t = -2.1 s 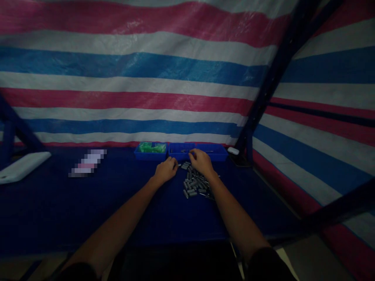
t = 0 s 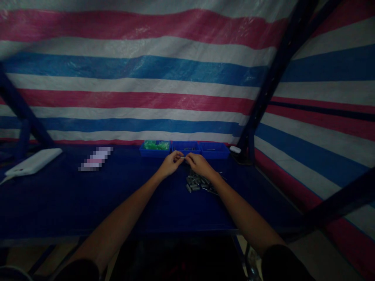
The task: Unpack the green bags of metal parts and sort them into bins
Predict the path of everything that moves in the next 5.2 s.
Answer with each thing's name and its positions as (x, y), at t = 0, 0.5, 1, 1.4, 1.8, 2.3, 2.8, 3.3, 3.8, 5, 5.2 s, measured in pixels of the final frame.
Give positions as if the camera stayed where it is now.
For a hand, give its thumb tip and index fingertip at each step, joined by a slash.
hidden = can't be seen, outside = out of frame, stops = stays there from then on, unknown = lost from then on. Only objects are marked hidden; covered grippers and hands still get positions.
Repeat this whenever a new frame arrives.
small metal screw: (184, 158) (189, 145) hidden hidden hidden hidden hidden hidden hidden hidden hidden
small metal screw: hidden hidden hidden (184, 158) (191, 143) hidden hidden hidden hidden hidden hidden
thin metal pin: hidden hidden hidden hidden hidden (187, 162) (184, 157) (205, 150) hidden hidden hidden
thin metal pin: hidden hidden hidden hidden hidden hidden hidden hidden (200, 164) (209, 142) hidden
left hand: (184, 159)/(183, 156) (189, 168)/(185, 169) (182, 173)/(185, 170) (183, 158)/(183, 157) (189, 172)/(191, 166) (182, 170)/(185, 165) (182, 156)/(183, 155) (198, 176)/(196, 169) (186, 170)/(190, 170) (189, 162)/(187, 168) (190, 165)/(189, 169)
right hand: (186, 158)/(186, 161) (190, 147)/(190, 146) (191, 157)/(190, 155) (186, 163)/(184, 160) (193, 146)/(193, 144) (189, 164)/(187, 162) (188, 160)/(186, 159) (204, 152)/(203, 152) (198, 166)/(201, 169) (207, 146)/(208, 145) (198, 159)/(200, 158)

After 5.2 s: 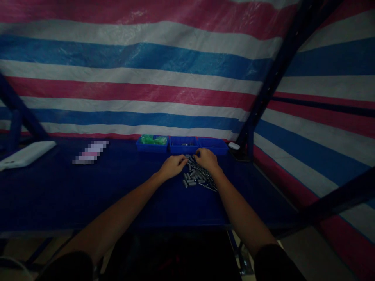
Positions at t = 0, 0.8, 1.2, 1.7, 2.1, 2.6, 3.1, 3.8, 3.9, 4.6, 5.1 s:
thin metal pin: (193, 156) (184, 153) (209, 142) hidden hidden hidden hidden hidden hidden hidden hidden
thin metal pin: hidden hidden hidden hidden hidden (195, 156) (193, 156) (184, 156) (184, 156) hidden hidden
thin metal pin: hidden hidden hidden hidden hidden hidden hidden hidden hidden (199, 164) (189, 154)
left hand: (187, 161)/(186, 165) (181, 154)/(182, 158) (186, 160)/(186, 160) (188, 165)/(189, 165) (187, 165)/(188, 166) (187, 165)/(189, 166) (191, 163)/(191, 160) (181, 154)/(181, 158) (180, 153)/(181, 158) (187, 164)/(188, 166) (189, 160)/(188, 160)
right hand: (196, 154)/(197, 154) (187, 154)/(187, 155) (210, 141)/(209, 145) (214, 155)/(207, 161) (193, 163)/(188, 160) (195, 157)/(194, 155) (207, 136)/(197, 140) (189, 157)/(187, 158) (188, 157)/(187, 159) (200, 165)/(198, 165) (193, 152)/(195, 156)

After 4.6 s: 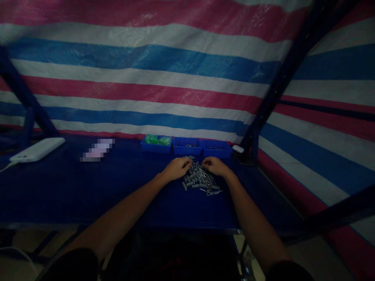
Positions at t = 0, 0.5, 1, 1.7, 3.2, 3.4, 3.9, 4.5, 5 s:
thin metal pin: (202, 165) (193, 155) (195, 153) hidden hidden hidden hidden hidden hidden
thin metal pin: hidden hidden hidden hidden (198, 161) (198, 156) (190, 156) (211, 144) hidden
left hand: (191, 164)/(191, 166) (192, 160)/(191, 161) (191, 158)/(189, 163) (190, 163)/(190, 164) (189, 162)/(190, 162) (189, 161)/(190, 157) (188, 157)/(187, 159) (189, 156)/(189, 162) (190, 158)/(189, 164)
right hand: (203, 166)/(201, 166) (197, 152)/(198, 157) (200, 151)/(200, 153) (199, 163)/(199, 165) (198, 162)/(199, 163) (198, 159)/(197, 159) (191, 157)/(194, 160) (207, 146)/(211, 147) (201, 161)/(200, 161)

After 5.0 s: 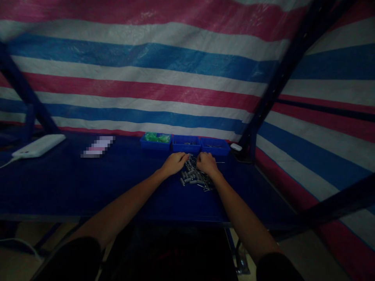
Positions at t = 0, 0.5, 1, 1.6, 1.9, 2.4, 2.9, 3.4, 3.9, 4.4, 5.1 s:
thin metal pin: (197, 160) (188, 153) (208, 147) hidden hidden hidden hidden hidden hidden hidden hidden
long metal pin: (221, 162) (221, 162) hidden hidden hidden hidden (222, 161) (189, 155) (210, 139) hidden hidden
thin metal pin: hidden hidden hidden hidden hidden hidden hidden hidden hidden (206, 165) (193, 155)
right hand: (199, 160)/(198, 160) (190, 154)/(190, 155) (208, 152)/(211, 149) (202, 158)/(202, 161) (196, 155)/(197, 160) (199, 150)/(198, 155) (225, 162)/(223, 161) (192, 155)/(192, 158) (209, 142)/(208, 144) (206, 167)/(207, 167) (195, 155)/(195, 157)

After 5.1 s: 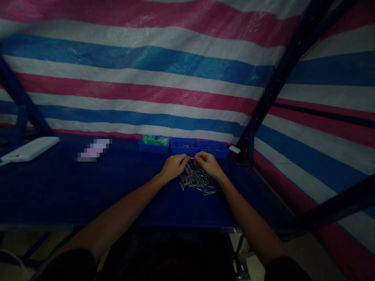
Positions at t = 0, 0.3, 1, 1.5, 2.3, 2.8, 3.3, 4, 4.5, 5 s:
thin metal pin: (192, 158) (197, 147) hidden hidden hidden hidden hidden hidden hidden hidden
thin metal pin: hidden hidden hidden hidden (200, 164) (188, 157) hidden hidden hidden hidden
thin metal pin: hidden hidden hidden hidden hidden hidden hidden (193, 161) (192, 158) (211, 141)
right hand: (193, 158)/(194, 160) (201, 148)/(201, 150) (194, 156)/(194, 157) (191, 157)/(192, 160) (202, 165)/(201, 165) (191, 160)/(191, 163) (207, 157)/(210, 159) (196, 161)/(197, 164) (194, 154)/(196, 163) (208, 146)/(209, 146)

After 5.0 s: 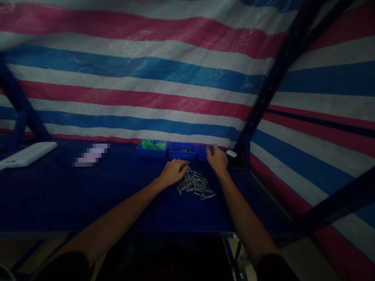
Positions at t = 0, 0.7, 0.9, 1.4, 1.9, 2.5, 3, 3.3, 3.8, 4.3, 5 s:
thin metal pin: hidden hidden hidden hidden (196, 167) (193, 162) (204, 154) hidden hidden hidden hidden
left hand: (188, 167)/(188, 168) (189, 162)/(187, 165) (189, 159)/(185, 165) (192, 169)/(191, 170) (192, 168)/(192, 166) (191, 162)/(187, 166) (191, 171)/(190, 169) (186, 171)/(187, 171) (186, 159)/(185, 163) (189, 157)/(186, 165) (189, 160)/(184, 166)
right hand: (206, 151)/(207, 151) (191, 167)/(191, 168) (190, 167)/(190, 168) (202, 166)/(205, 168) (198, 168)/(198, 170) (195, 163)/(195, 165) (205, 159)/(205, 157) (191, 170)/(188, 169) (190, 166)/(191, 167) (193, 162)/(192, 162) (196, 157)/(196, 158)

